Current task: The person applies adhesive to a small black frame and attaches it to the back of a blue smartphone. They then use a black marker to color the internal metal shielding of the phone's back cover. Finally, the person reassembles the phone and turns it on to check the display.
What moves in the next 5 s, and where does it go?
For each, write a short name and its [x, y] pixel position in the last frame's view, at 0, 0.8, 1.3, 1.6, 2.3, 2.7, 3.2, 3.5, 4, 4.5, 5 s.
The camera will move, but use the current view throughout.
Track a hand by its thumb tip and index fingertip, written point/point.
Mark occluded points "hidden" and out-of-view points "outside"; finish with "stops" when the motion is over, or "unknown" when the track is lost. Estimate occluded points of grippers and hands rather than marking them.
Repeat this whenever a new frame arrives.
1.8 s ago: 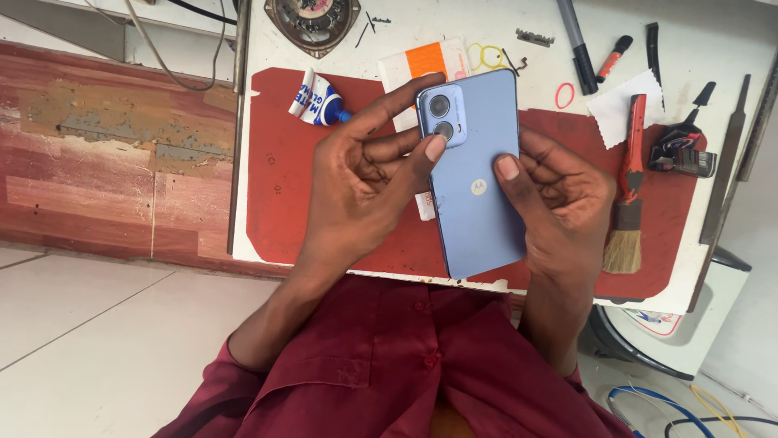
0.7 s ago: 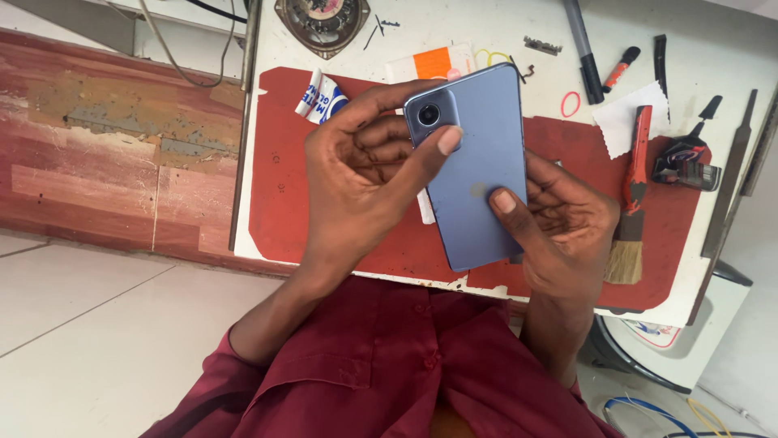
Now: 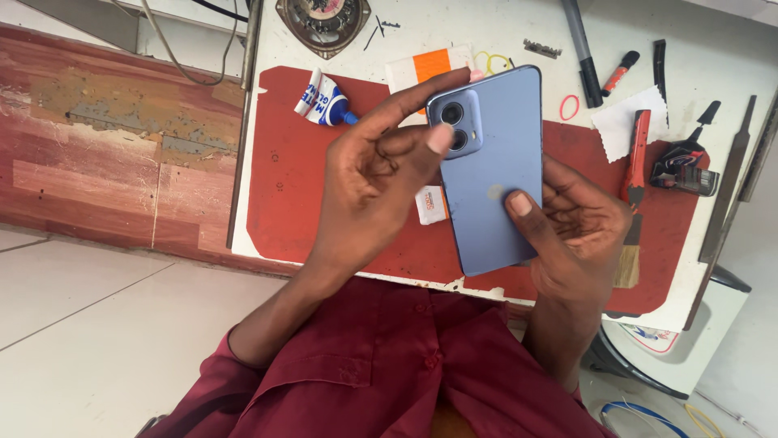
blue smartphone: [491, 170] [482, 169] [450, 122] [439, 119] [469, 209] [482, 178] [466, 198] [466, 194] [461, 171] [464, 168] [438, 189]
left hand: [448, 134]/[455, 81] [475, 158]/[459, 71] [398, 108]/[372, 75] [392, 110]/[364, 74] [469, 175]/[466, 172] [456, 146]/[461, 144] [463, 179]/[467, 159] [459, 176]/[463, 157] [440, 147]/[446, 128] [446, 144]/[448, 124] [496, 171]/[461, 121]
right hand: [513, 194]/[527, 149] [511, 199]/[534, 154] [540, 174]/[532, 126] [564, 162]/[527, 128] [554, 164]/[516, 152] [561, 167]/[544, 137] [581, 165]/[540, 138] [575, 153]/[533, 135] [505, 178]/[519, 120] [503, 192]/[513, 124] [474, 209]/[486, 151]

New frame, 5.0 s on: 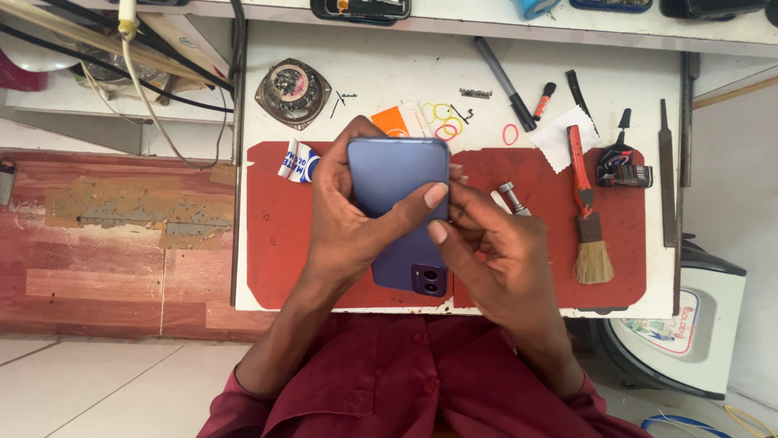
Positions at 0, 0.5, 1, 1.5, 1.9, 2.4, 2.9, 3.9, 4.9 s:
blue smartphone: [402, 213] [403, 244] [447, 203] [416, 203] [422, 219] [428, 211] [417, 237] [488, 369] [415, 260]
clear printed screen film: hidden hidden [447, 203] [416, 203] [422, 219] [428, 211] [417, 237] [494, 371] [439, 266]
left hand: [440, 188]/[407, 156] [450, 255]/[412, 221] [437, 272]/[438, 296] [421, 209]/[448, 171] [434, 219]/[466, 187] [440, 207]/[470, 185] [372, 189]/[452, 189] outside/[490, 331] [388, 328]/[437, 191]
right hand: [437, 224]/[437, 176] [457, 213]/[487, 158] [494, 215]/[467, 197] [463, 216]/[437, 198] [481, 212]/[453, 214] [487, 206]/[459, 208] [473, 230]/[456, 229] [598, 335]/[594, 316] [458, 270]/[468, 274]

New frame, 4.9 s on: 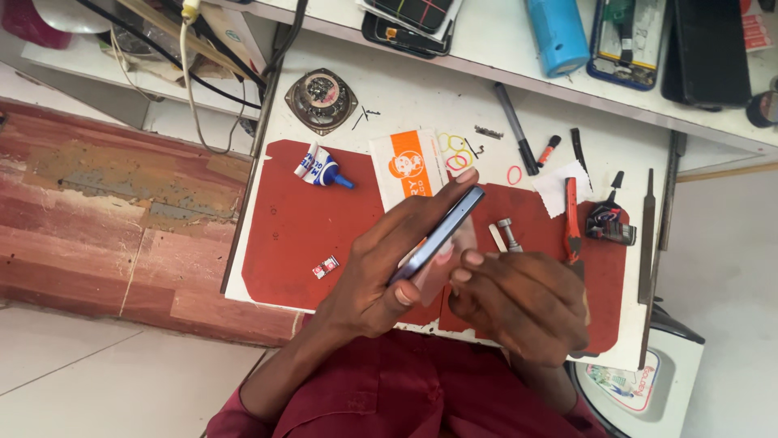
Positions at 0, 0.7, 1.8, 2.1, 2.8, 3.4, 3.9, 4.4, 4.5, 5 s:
blue smartphone: [433, 238] [444, 253] [312, 170] [315, 181] [310, 198] [311, 199] [288, 198] [287, 205] [288, 204] [371, 279]
clear printed screen film: [447, 253] [462, 288] [393, 272] [477, 318] [426, 192] [434, 200] stops
small white cleaning cloth: [559, 187] [559, 187] [559, 187] [559, 187] [559, 187] [559, 187] [559, 187] [559, 187] [554, 194] [480, 209]
left hand: [410, 283]/[456, 188] [440, 339]/[463, 236] [248, 179]/[329, 138] [237, 154]/[320, 141] [249, 162]/[329, 160] [249, 159]/[328, 154] [214, 164]/[292, 148] [215, 169]/[295, 154] [217, 166]/[305, 156] [313, 226]/[408, 256]
right hand: [459, 265]/[468, 269] [455, 277]/[476, 274] [443, 289]/[450, 283] [554, 313]/[562, 289] [423, 135]/[425, 123] [415, 147]/[402, 117] [385, 211]/[388, 144] [558, 196]/[562, 180] [556, 193]/[555, 183] [516, 209]/[505, 201]

